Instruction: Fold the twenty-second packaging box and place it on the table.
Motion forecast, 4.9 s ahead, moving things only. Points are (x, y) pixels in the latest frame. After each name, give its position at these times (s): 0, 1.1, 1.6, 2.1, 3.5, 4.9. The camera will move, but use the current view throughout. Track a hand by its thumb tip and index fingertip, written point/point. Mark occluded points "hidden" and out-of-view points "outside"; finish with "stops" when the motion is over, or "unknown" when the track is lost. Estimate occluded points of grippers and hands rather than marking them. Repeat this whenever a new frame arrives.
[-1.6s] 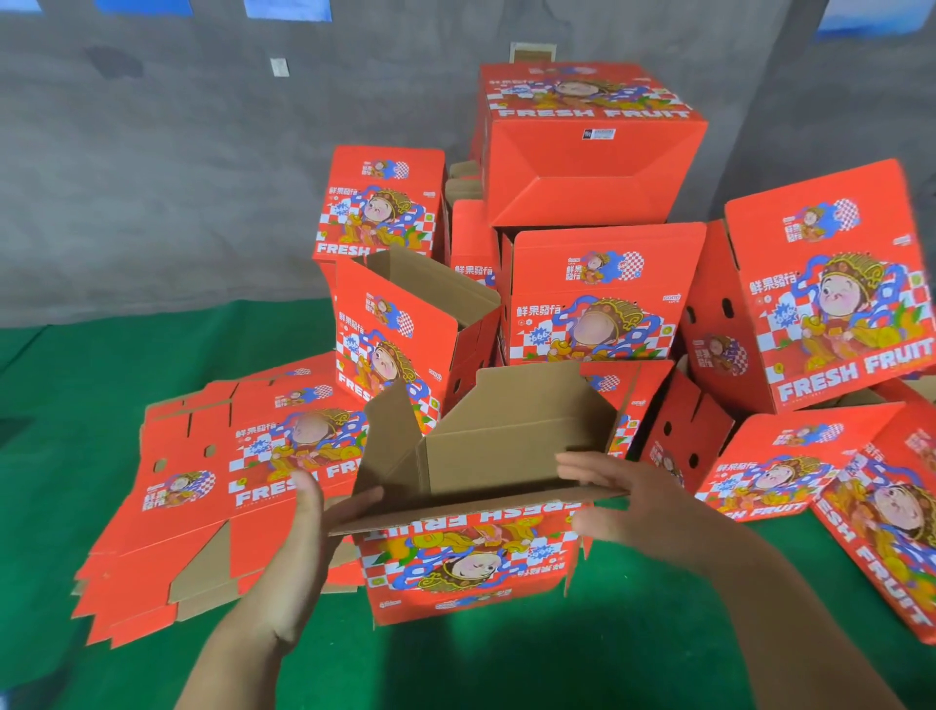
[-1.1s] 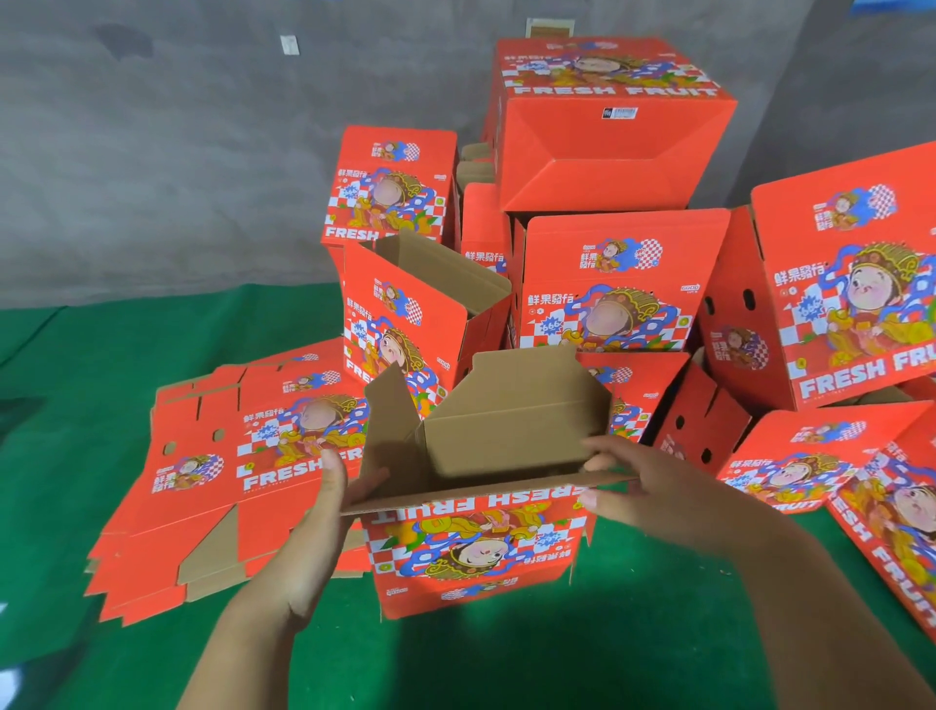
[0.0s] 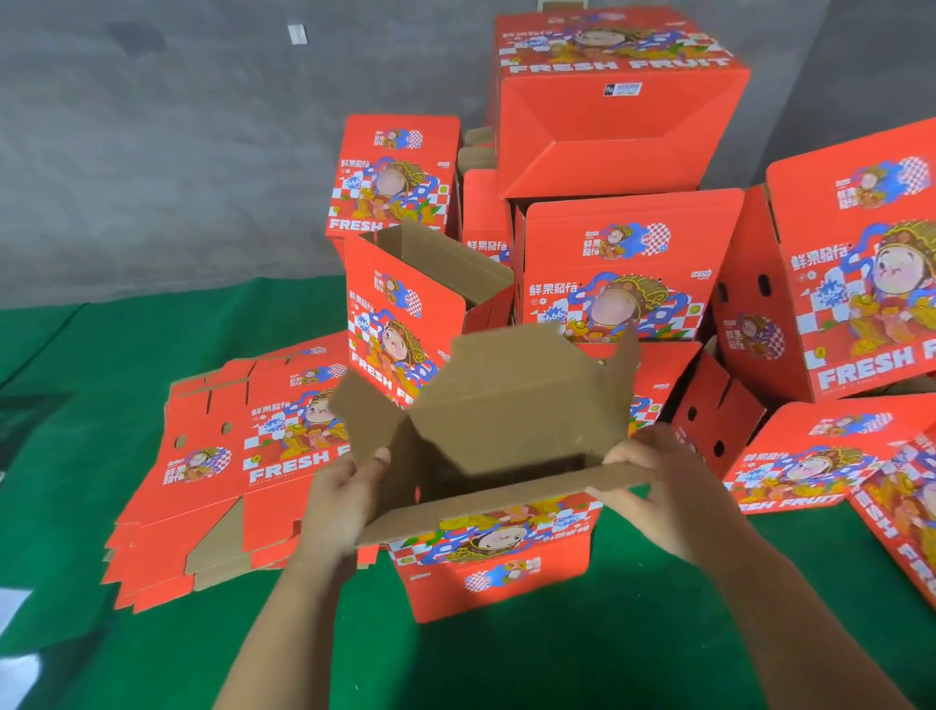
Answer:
red Fresh Fruit cardboard box: (494, 483) (510, 492) (512, 491) (516, 505) (533, 525) (393, 265)
left hand: (388, 458)/(401, 474) (412, 451)/(412, 408) (476, 449)/(441, 391) (439, 409)/(444, 432) (469, 476)/(439, 439) (202, 331)/(173, 238)
right hand: (589, 490)/(602, 482) (598, 462)/(668, 392) (602, 464)/(595, 420) (614, 408)/(611, 437) (567, 482)/(623, 410) (525, 257)/(533, 193)

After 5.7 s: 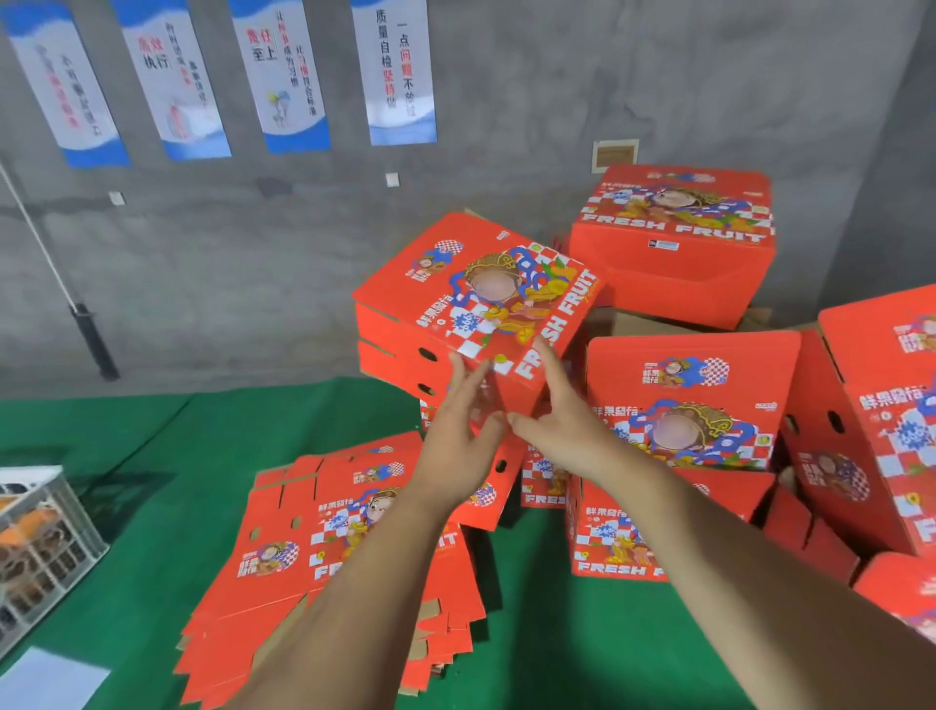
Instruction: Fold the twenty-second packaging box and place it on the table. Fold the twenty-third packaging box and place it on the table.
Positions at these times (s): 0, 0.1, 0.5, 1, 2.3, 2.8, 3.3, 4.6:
red Fresh Fruit cardboard box: (475, 315) (477, 316) (453, 328) (469, 254) (306, 440) stops
red Fresh Fruit cardboard box: (322, 542) (322, 542) (322, 542) (322, 542) (322, 542) (328, 524) (356, 543) (565, 580)
left hand: (500, 417)/(491, 358) (507, 416)/(482, 357) (437, 378)/(380, 358) (472, 373)/(475, 333) (427, 562)/(447, 530) (431, 630)/(421, 580) (456, 612)/(458, 583) (542, 516)/(527, 496)
right hand: (504, 415)/(536, 336) (507, 410)/(532, 337) (528, 391)/(531, 344) (554, 291)/(564, 238) (472, 563)/(462, 524) (459, 602)/(479, 583) (514, 563)/(518, 558) (580, 614)/(577, 528)

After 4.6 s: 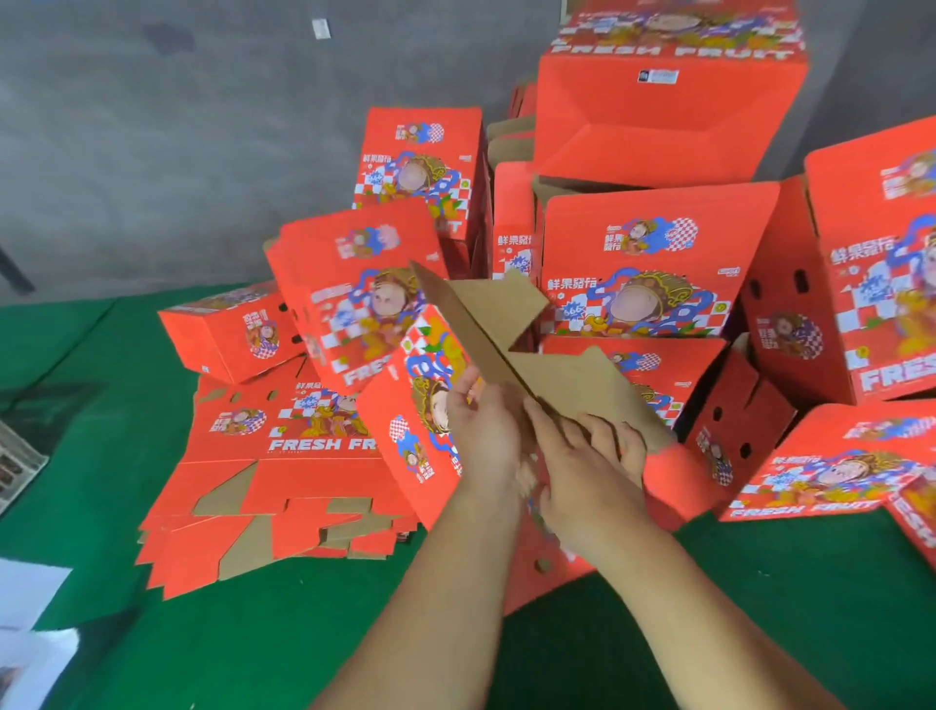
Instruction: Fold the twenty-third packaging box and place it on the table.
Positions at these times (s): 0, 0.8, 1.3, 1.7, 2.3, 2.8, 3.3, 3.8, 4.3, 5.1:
red Fresh Fruit cardboard box: (512, 425) (545, 421) (543, 418) (544, 407) (545, 417) (569, 462) (552, 441) (550, 453) (575, 437) (565, 444)
left hand: (500, 389)/(484, 371) (596, 469)/(551, 406) (566, 481)/(517, 406) (521, 458)/(514, 455) (520, 428)/(518, 406) (430, 399)/(409, 386) (394, 403)/(438, 420) (395, 394)/(410, 405) (441, 415)/(464, 415) (458, 423)/(435, 397)
right hand: (537, 477)/(536, 398) (549, 422)/(541, 434) (534, 436)/(525, 406) (492, 477)/(489, 409) (554, 433)/(549, 417) (641, 423)/(621, 377) (601, 467)/(596, 429) (632, 447)/(630, 446) (694, 425)/(673, 453) (656, 462)/(673, 405)

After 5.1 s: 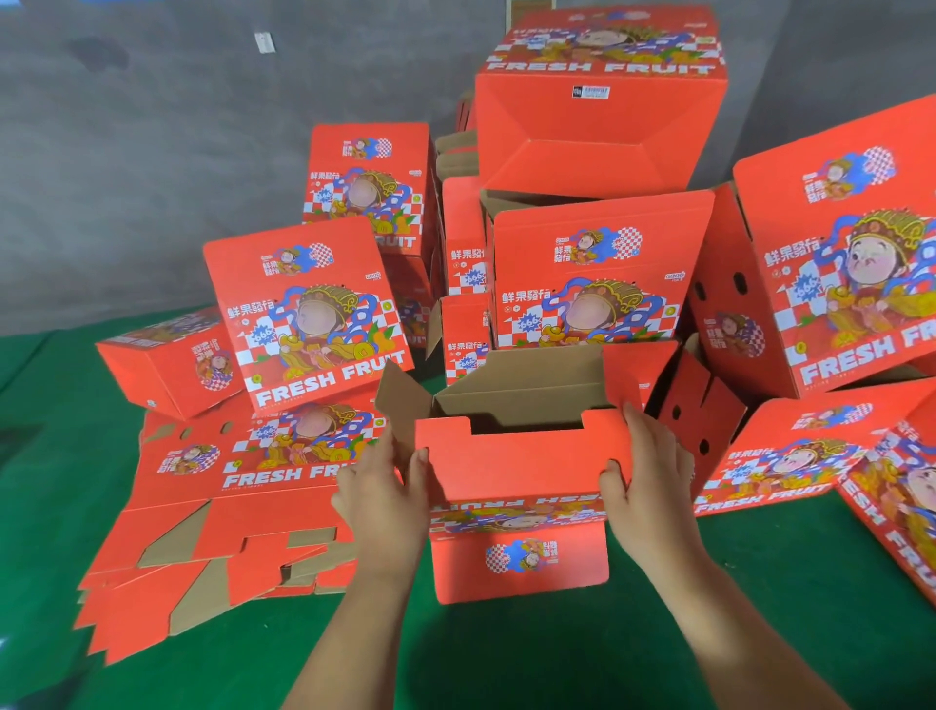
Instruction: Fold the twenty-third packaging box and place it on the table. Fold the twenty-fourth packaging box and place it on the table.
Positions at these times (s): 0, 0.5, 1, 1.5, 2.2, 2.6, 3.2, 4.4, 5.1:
red Fresh Fruit cardboard box: (519, 468) (522, 483) (530, 482) (522, 475) (529, 491) (524, 494) (544, 451) (306, 314) (325, 212)
left hand: (417, 448)/(392, 422) (436, 488)/(446, 458) (451, 481)/(479, 428) (483, 441)/(435, 382) (493, 462)/(448, 417) (487, 456)/(435, 424) (405, 444)/(424, 400) (302, 397)/(256, 395) (391, 291)/(392, 269)
right hand: (617, 470)/(629, 413) (595, 494)/(627, 443) (643, 461)/(635, 452) (604, 478)/(605, 440) (562, 475)/(616, 404) (559, 449)/(623, 406) (649, 370)/(630, 383) (413, 483)/(413, 395) (416, 310)/(411, 275)

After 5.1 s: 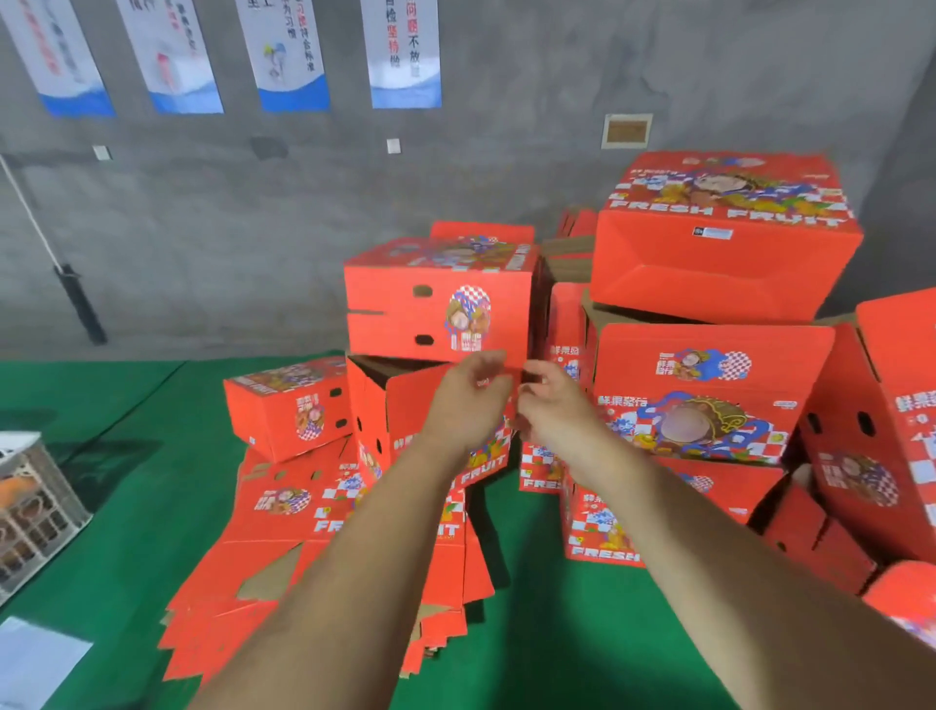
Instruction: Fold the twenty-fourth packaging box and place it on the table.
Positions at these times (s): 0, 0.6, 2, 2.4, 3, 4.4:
red Fresh Fruit cardboard box: (314, 520) (314, 520) (463, 577) (487, 650) (561, 680) (590, 639)
left hand: (503, 385)/(505, 363) (461, 516)/(467, 501) (445, 535)/(422, 493) (447, 642)/(409, 600) outside/(437, 693) (532, 670)/(480, 594)
right hand: (521, 403)/(518, 369) (482, 524)/(472, 495) (622, 570)/(619, 565) (616, 665)/(611, 644) (702, 651)/(710, 653) (677, 562)/(674, 519)

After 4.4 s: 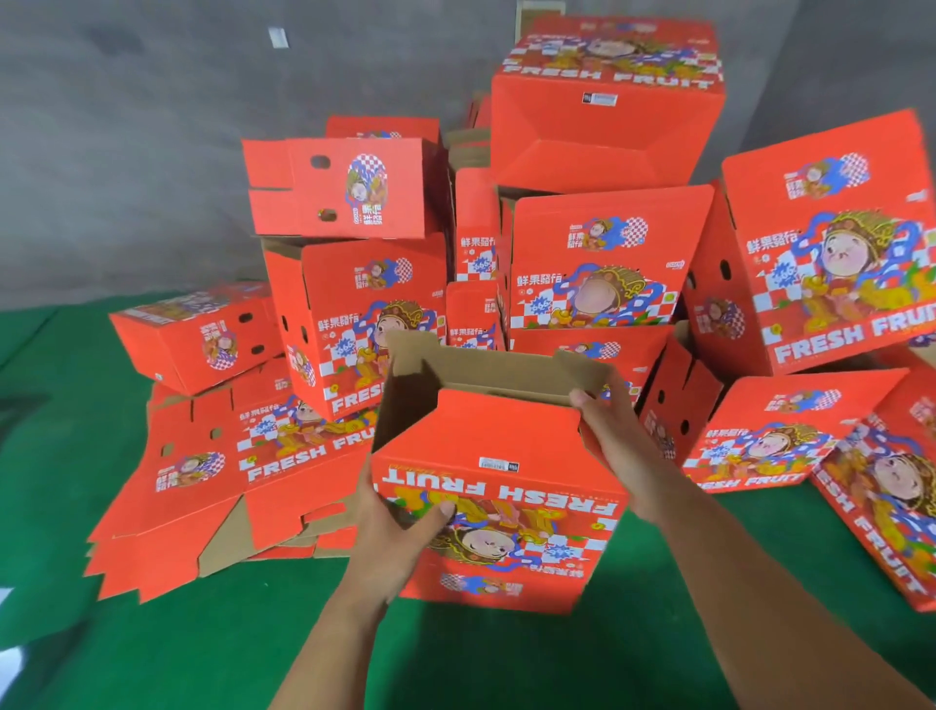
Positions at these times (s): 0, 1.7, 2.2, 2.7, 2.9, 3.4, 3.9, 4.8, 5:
red Fresh Fruit cardboard box: (497, 476) (454, 454) (443, 459) (480, 465) (503, 471) (505, 469) (497, 470) (519, 497) (526, 490)
left hand: (452, 511)/(403, 462) (429, 420)/(445, 444) unknown
right hand: (565, 399)/(566, 368) (463, 454)/(506, 363) (507, 396)/(528, 349) (573, 395)/(589, 442) (588, 402)/(621, 456) (595, 424)/(626, 365) (572, 453)/(563, 434) (540, 411)/(559, 407) (572, 399)/(589, 393)

